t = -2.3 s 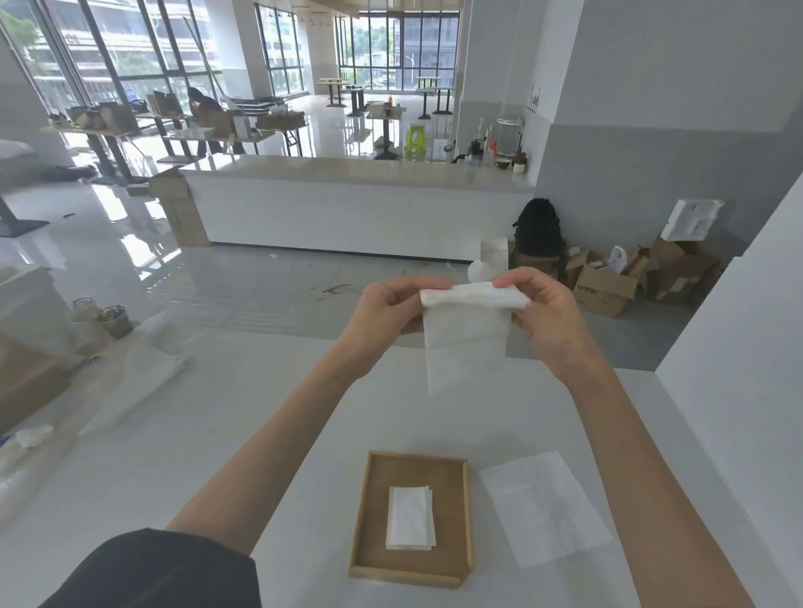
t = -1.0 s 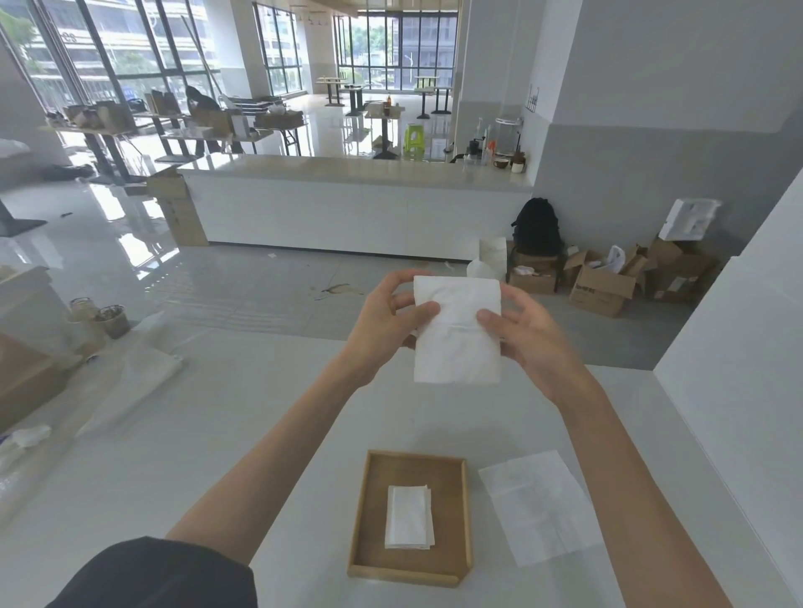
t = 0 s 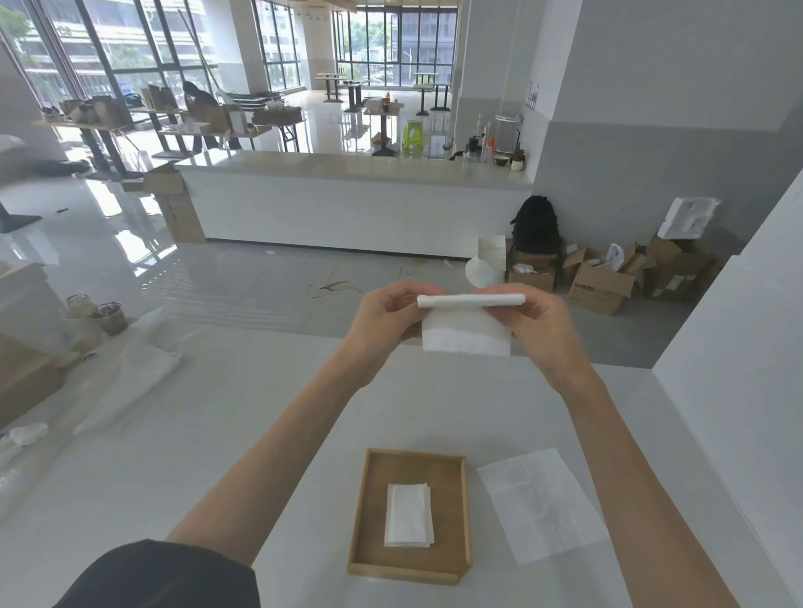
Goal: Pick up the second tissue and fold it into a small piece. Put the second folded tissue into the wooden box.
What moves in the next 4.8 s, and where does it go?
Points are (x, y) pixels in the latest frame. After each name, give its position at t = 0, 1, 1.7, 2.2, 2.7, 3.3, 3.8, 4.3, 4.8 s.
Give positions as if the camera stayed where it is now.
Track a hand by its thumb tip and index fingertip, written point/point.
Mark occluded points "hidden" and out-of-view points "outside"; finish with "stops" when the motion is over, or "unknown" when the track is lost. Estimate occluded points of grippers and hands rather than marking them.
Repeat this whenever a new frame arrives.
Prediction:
white paper tissue: (468, 320) (464, 322) (449, 356) (434, 433) (414, 528) (406, 511) stops
white paper tissue: (541, 504) (541, 504) (541, 504) (541, 504) (541, 504) (541, 504) (541, 504) (537, 501) (544, 485)
left hand: (430, 303)/(443, 298) (435, 318)/(436, 301) (445, 355)/(456, 364) (422, 447)/(437, 449) (399, 511)/(401, 515) (391, 500)/(388, 490) (404, 520)/(398, 495) (508, 490)/(487, 483) (529, 473)/(489, 449)
right hand: (488, 304)/(479, 294) (507, 294)/(473, 302) (454, 320)/(437, 289) (434, 400)/(430, 388) (421, 520)/(427, 503) (418, 502)/(432, 481) (424, 513)/(433, 483) (580, 494)/(590, 484) (571, 467)/(555, 454)

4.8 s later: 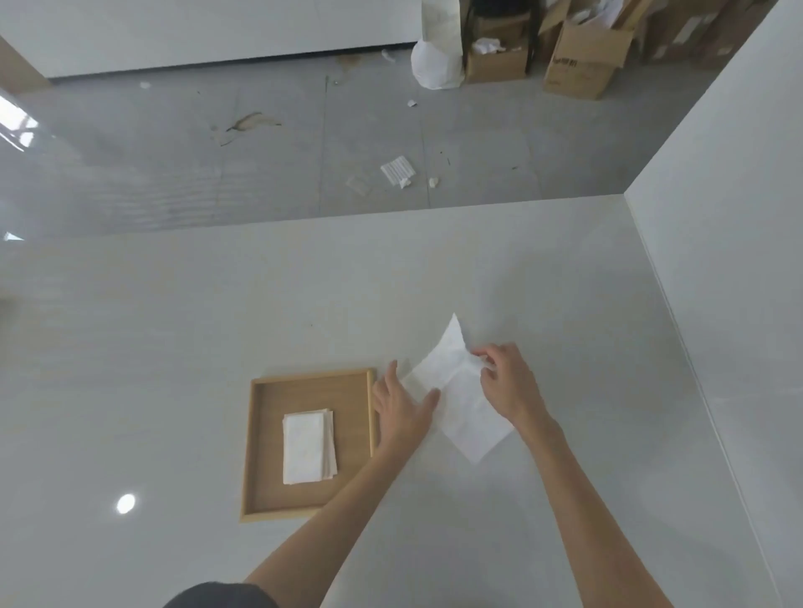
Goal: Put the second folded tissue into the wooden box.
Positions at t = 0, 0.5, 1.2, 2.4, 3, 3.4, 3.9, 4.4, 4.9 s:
white paper tissue: (460, 391) (362, 426) (76, 496) (149, 459) (107, 421) (57, 500) (178, 484) (90, 450) (68, 384)
left hand: (438, 389)/(393, 362) (314, 397)/(327, 370) outside outside outside outside (165, 506)/(193, 487) outside/(24, 403) outside
right hand: (492, 371)/(475, 355) (337, 346)/(246, 315) (164, 494)/(201, 399) (340, 341)/(259, 396) (222, 330)/(195, 297) (4, 417)/outside outside unknown

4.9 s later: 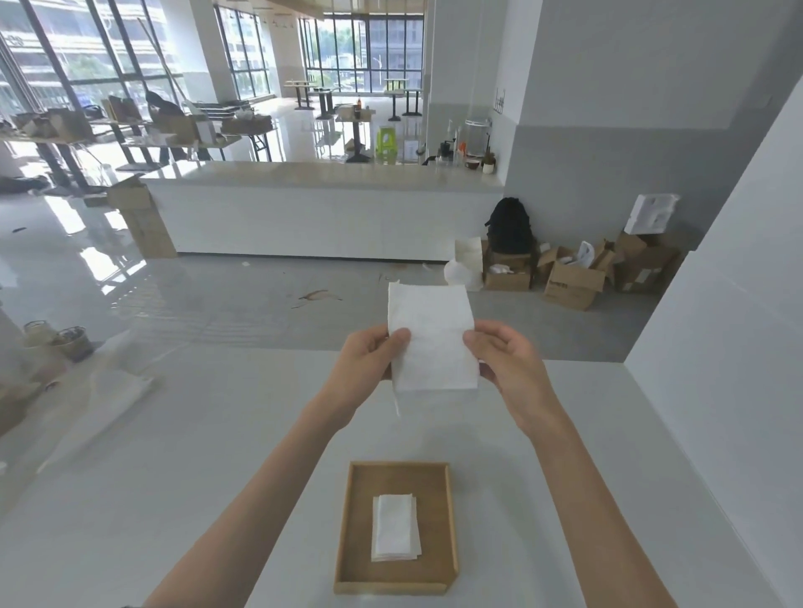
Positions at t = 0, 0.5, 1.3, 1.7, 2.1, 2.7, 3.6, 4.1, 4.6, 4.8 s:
white paper tissue: (433, 345) (453, 338) (455, 354) (454, 353) (442, 353) (440, 339) (428, 354) (420, 384) (366, 456) (356, 462)
left hand: (406, 328)/(426, 340) (418, 323)/(428, 317) (407, 323)/(424, 325) (398, 301)/(420, 312) (415, 333)/(416, 318) (407, 337)/(414, 325) (405, 339)/(416, 335) (410, 400)/(418, 387) (376, 479)/(395, 444) (362, 481)/(380, 447)
right hand: (466, 335)/(465, 329) (478, 323)/(479, 315) (481, 322)/(477, 323) (481, 318)/(477, 322) (505, 309)/(479, 298) (465, 331)/(468, 309) (462, 329)/(455, 333) (442, 353)/(433, 338) (366, 443)/(345, 398) (359, 450)/(364, 385)

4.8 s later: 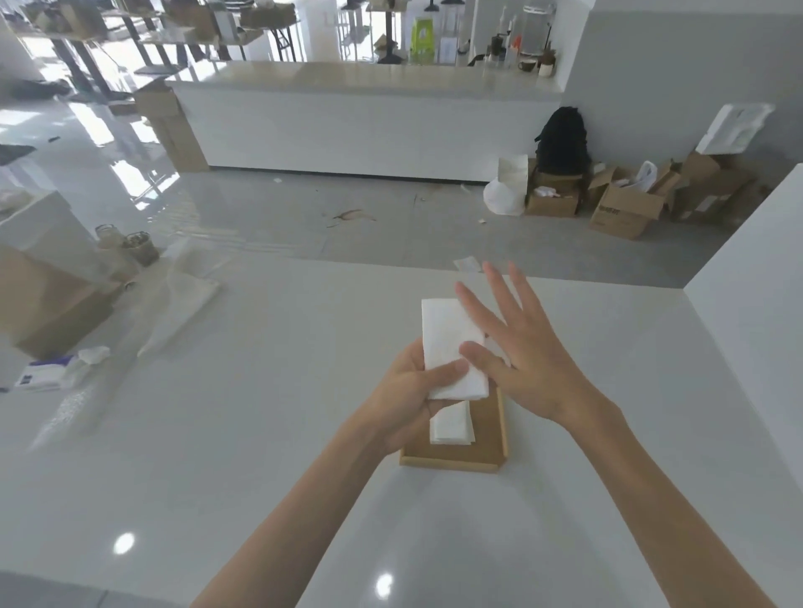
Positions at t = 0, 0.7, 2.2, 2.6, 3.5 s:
white paper tissue: (453, 349) (466, 442) (450, 418) stops
left hand: (465, 363)/(477, 336) (453, 432)/(460, 438) (441, 420)/(435, 411) (443, 417)/(432, 394) (406, 431)/(403, 427)
right hand: (467, 333)/(467, 277) (475, 439)/(474, 441) (471, 423)/(466, 429) (469, 422)/(478, 417) (507, 442)/(511, 435)

